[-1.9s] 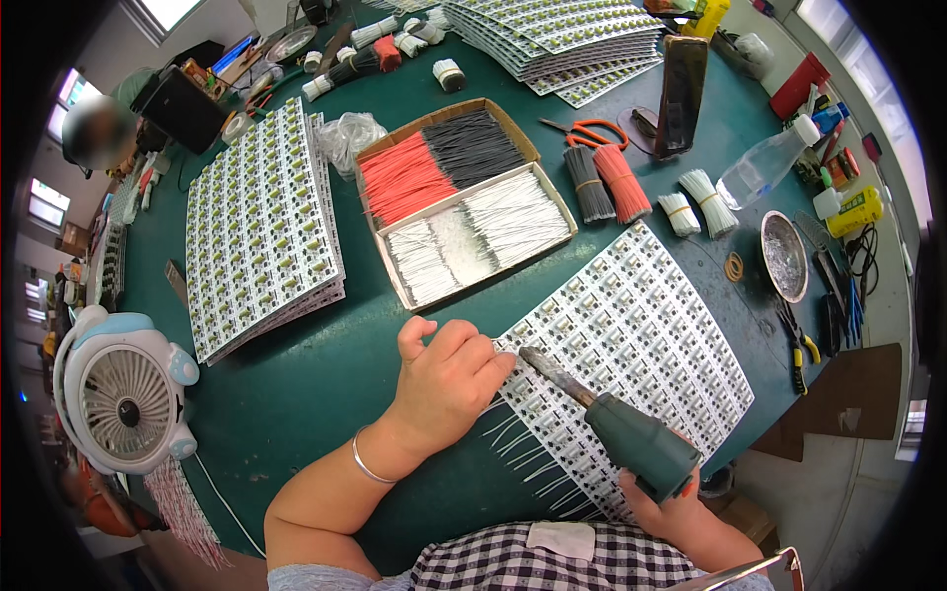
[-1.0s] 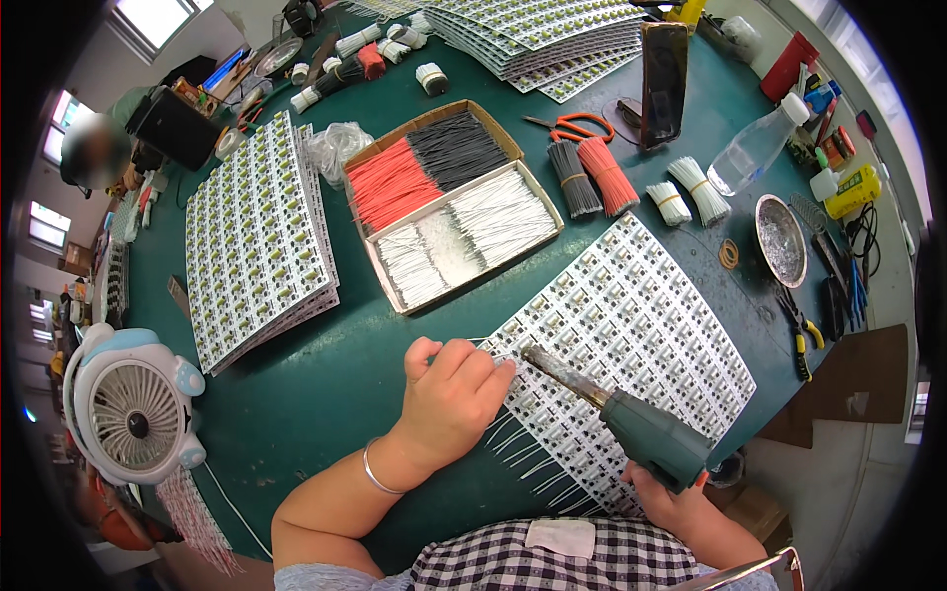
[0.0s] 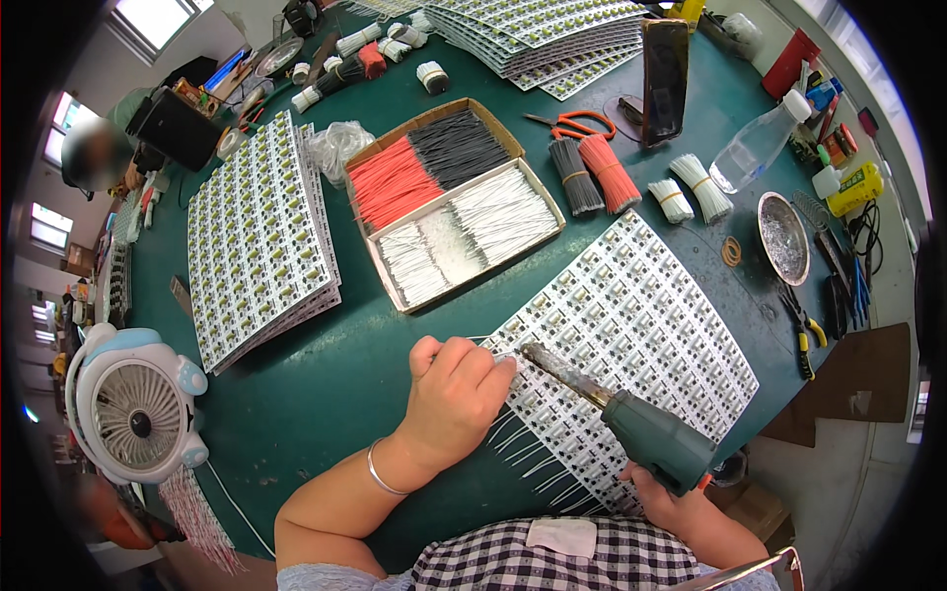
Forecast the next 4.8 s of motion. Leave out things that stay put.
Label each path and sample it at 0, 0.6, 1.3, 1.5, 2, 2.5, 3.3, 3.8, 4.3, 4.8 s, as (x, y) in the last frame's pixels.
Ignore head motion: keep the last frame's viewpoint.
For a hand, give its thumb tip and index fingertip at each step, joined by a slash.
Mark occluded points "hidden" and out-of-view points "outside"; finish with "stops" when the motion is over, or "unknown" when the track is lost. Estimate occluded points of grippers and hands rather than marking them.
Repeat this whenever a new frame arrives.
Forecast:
green soldering gun: (654, 436) (664, 438) (654, 435) (651, 434) (661, 436) (648, 435) (683, 437) (673, 445) (652, 443) (649, 444)
bunch of short white wires: (502, 358) (508, 362) (507, 361) (505, 361) (507, 364) (508, 361) (499, 364) (514, 379) stops
left hand: (495, 378)/(508, 369) (498, 385)/(514, 374) (500, 384)/(515, 374) (499, 383)/(514, 374) (498, 386)/(513, 377) (499, 385)/(514, 375) (486, 387)/(500, 379) (502, 399)/(519, 393) (502, 395)/(518, 388) (506, 393)/(520, 384)
right hand: (622, 484)/(623, 466) (642, 489)/(644, 469) (644, 473)/(636, 445) (636, 486)/(632, 458) (638, 487)/(638, 467) (631, 489)/(629, 459) (650, 482)/(654, 458) (642, 491)/(646, 467) (631, 486)/(631, 467) (629, 487)/(628, 469)

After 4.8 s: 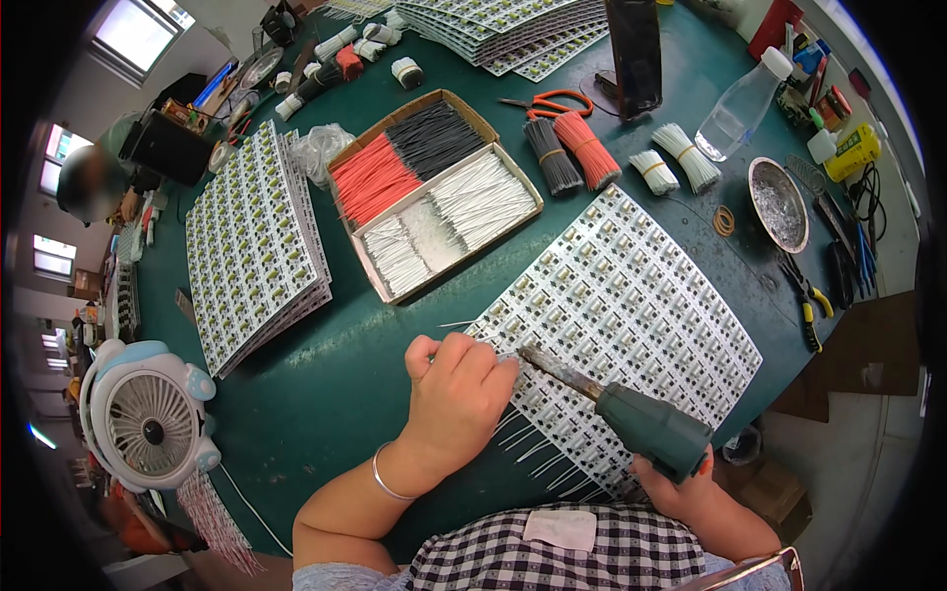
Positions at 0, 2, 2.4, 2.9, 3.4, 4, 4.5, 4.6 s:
green soldering gun: (648, 426) (671, 444) (688, 445) (666, 444) (657, 444) (695, 445) (673, 449) (671, 449)
bunch of short white wires: (505, 358) (513, 366) (513, 370) (518, 374) (518, 373) (520, 372) (530, 386) (530, 387)
left hand: (498, 378)/(510, 368) (504, 387)/(519, 377) (503, 393)/(521, 382) (512, 395)/(525, 386) (511, 395)/(524, 385) (511, 395)/(525, 383) (527, 407)/(536, 395) (527, 407)/(535, 397)
right hand: (629, 471)/(627, 452) (647, 488)/(640, 460) (654, 488)/(648, 465) (642, 484)/(639, 461) (638, 481)/(637, 461) (659, 481)/(659, 458) (654, 487)/(650, 466) (652, 488)/(647, 465)

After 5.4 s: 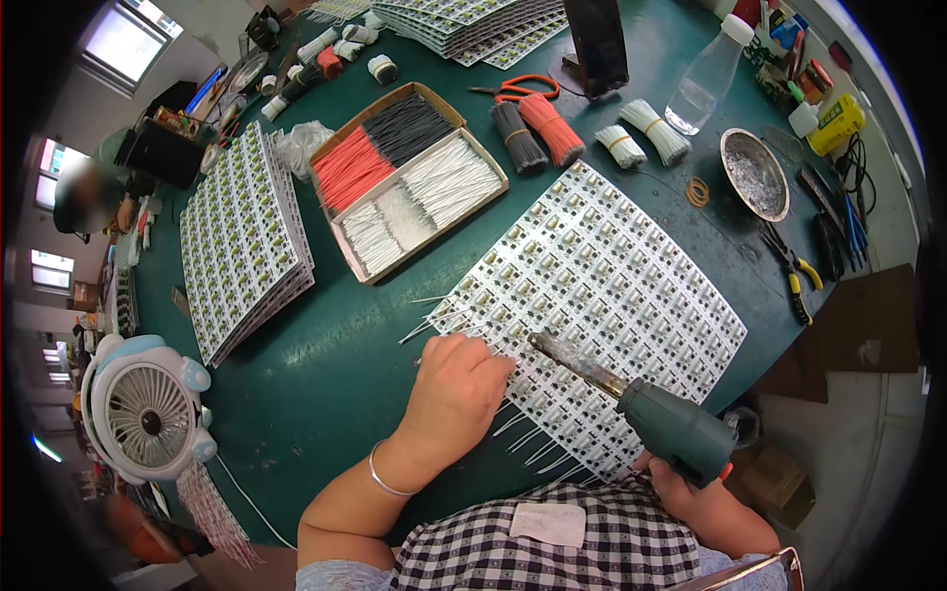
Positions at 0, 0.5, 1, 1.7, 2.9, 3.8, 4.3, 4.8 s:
green soldering gun: (672, 426) (664, 428) (658, 428) (648, 433) (663, 437) (682, 437) (669, 441) (662, 444)
bunch of short white wires: (503, 355) (511, 363) (516, 369) (514, 369) (519, 369) (519, 368) (521, 372) (524, 374)
left hand: (502, 373)/(508, 371) (507, 385)/(516, 376) (511, 386)/(520, 377) (505, 386)/(519, 377) (511, 390)/(523, 382) stops
right hand: (638, 472)/(635, 449) (639, 471)/(636, 448) (636, 472)/(636, 450) (635, 467)/(628, 440) (646, 488)/(646, 459) (653, 483)/(655, 455) (649, 484)/(650, 455) (643, 486)/(645, 458)

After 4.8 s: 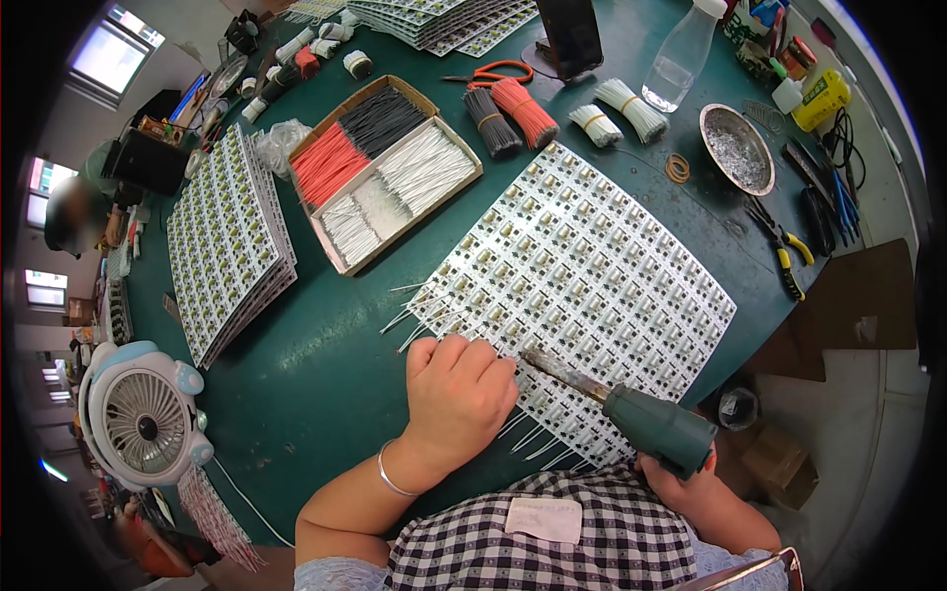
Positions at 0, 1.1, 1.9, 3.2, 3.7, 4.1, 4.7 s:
green soldering gun: (654, 426) (703, 385) (694, 381) (703, 380) (645, 394) (702, 384) (698, 438)
bunch of short white wires: hidden hidden (355, 224) (514, 429) (575, 439) (563, 456) (528, 392)
left hand: (501, 372)/(506, 372) (356, 237)/(352, 236) (340, 217)/(341, 218) (516, 437)/(530, 430) (578, 440)/(583, 440) (565, 464)/(573, 456) (502, 397)/(515, 382)
right hand: (636, 469)/(637, 441) (678, 429)/(684, 379) (671, 424)/(675, 379) (684, 434)/(671, 357) (624, 449)/(600, 394) (691, 440)/(662, 371) (674, 478)/(663, 435)

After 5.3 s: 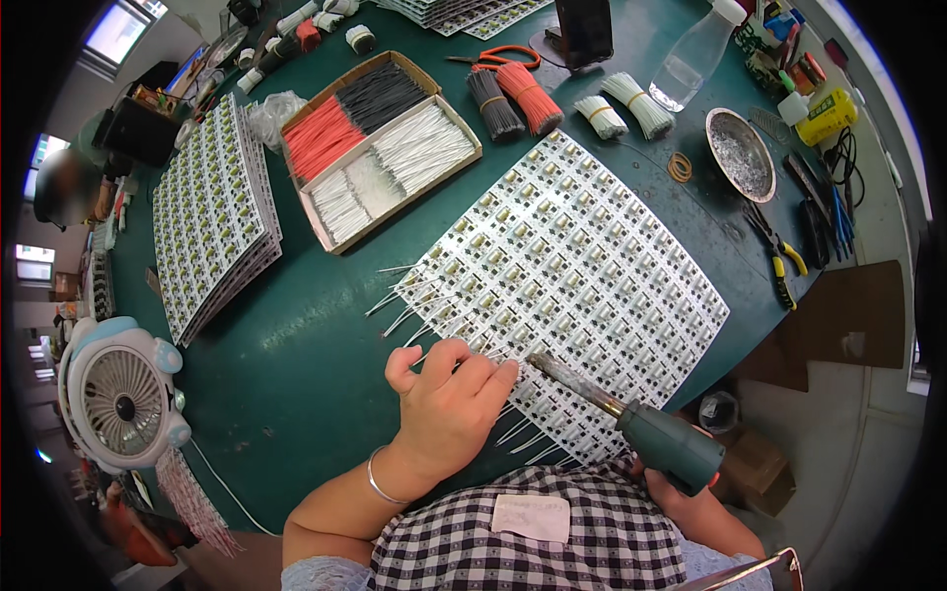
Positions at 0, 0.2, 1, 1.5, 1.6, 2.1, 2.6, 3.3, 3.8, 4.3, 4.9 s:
bunch of short white wires: (506, 362) (508, 361) (505, 362) (515, 369) (513, 369) (512, 364) (515, 369) (519, 377) (522, 371) (520, 369) (528, 376)
right hand: (644, 469)/(638, 433) (641, 471)/(639, 434) (642, 467)/(634, 447) (637, 468)/(632, 449) (634, 467)/(630, 446) (627, 469)/(626, 441) (631, 468)/(630, 437) (644, 478)/(642, 460) (632, 477)/(638, 451) (641, 487)/(647, 459) (641, 477)/(645, 457)

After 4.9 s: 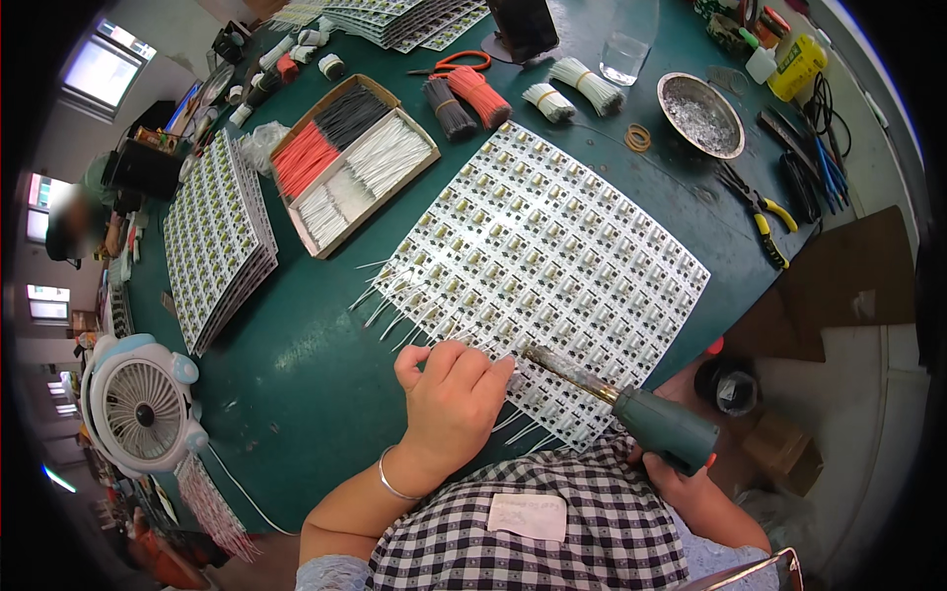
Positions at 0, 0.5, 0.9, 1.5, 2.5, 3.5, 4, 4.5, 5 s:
green soldering gun: (660, 426) (648, 424) (670, 424) (671, 438) (671, 446) (663, 440) (653, 444) (693, 452) (674, 453)
bunch of short white wires: (502, 356) (500, 355) (500, 354) (511, 372) (510, 364) (518, 375) (518, 375) (505, 383) (527, 379)
left hand: (495, 376)/(507, 367) (498, 377)/(505, 364) (498, 377)/(506, 366) (499, 390)/(515, 380) (511, 380)/(514, 377) (512, 392)/(522, 386) (515, 391)/(521, 389) (485, 401)/(501, 389) (519, 397)/(533, 393)
right hand: (637, 457)/(639, 436) (627, 456)/(631, 425) (633, 452)/(631, 428) (644, 465)/(643, 442) (643, 480)/(644, 450) (638, 469)/(643, 446) (635, 470)/(635, 441) (659, 475)/(656, 455) (649, 480)/(656, 454)

